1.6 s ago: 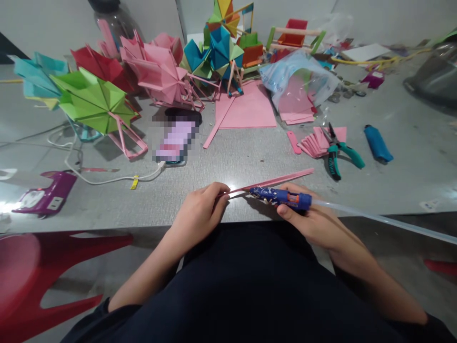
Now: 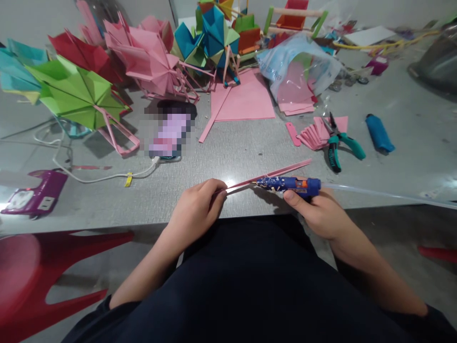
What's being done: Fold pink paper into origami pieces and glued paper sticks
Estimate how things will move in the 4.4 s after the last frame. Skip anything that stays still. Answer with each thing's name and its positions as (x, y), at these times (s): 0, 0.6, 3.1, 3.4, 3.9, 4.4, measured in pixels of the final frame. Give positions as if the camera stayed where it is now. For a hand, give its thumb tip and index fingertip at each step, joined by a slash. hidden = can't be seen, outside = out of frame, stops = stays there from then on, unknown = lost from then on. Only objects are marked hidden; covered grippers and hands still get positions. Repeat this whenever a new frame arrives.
blue hot glue gun: (291, 186) (299, 183) (426, 155) stops
left hand: (224, 193)/(226, 193) (222, 192)/(225, 193) (223, 190)/(225, 194) (223, 190)/(225, 194) (244, 188)/(245, 190) (250, 194)/(248, 188)
right hand: (281, 191)/(273, 191) (290, 188)/(282, 194) (351, 191)/(344, 171) (270, 181)/(261, 186) (267, 182)/(262, 189) (264, 189)/(263, 193)

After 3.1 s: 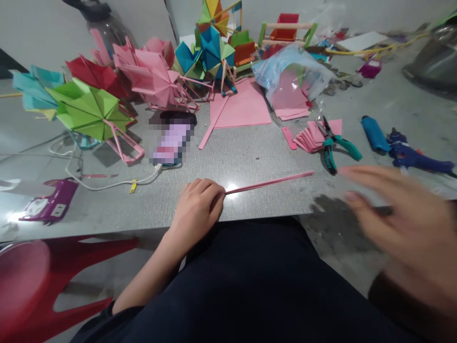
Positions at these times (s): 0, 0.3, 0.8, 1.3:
left hand: (222, 194)/(224, 198) (222, 195)/(224, 198) (242, 192)/(244, 194) (248, 198)/(246, 192)
right hand: (344, 193)/(337, 173) (266, 185)/(259, 190) (264, 186)/(260, 192) (262, 193)/(261, 196)

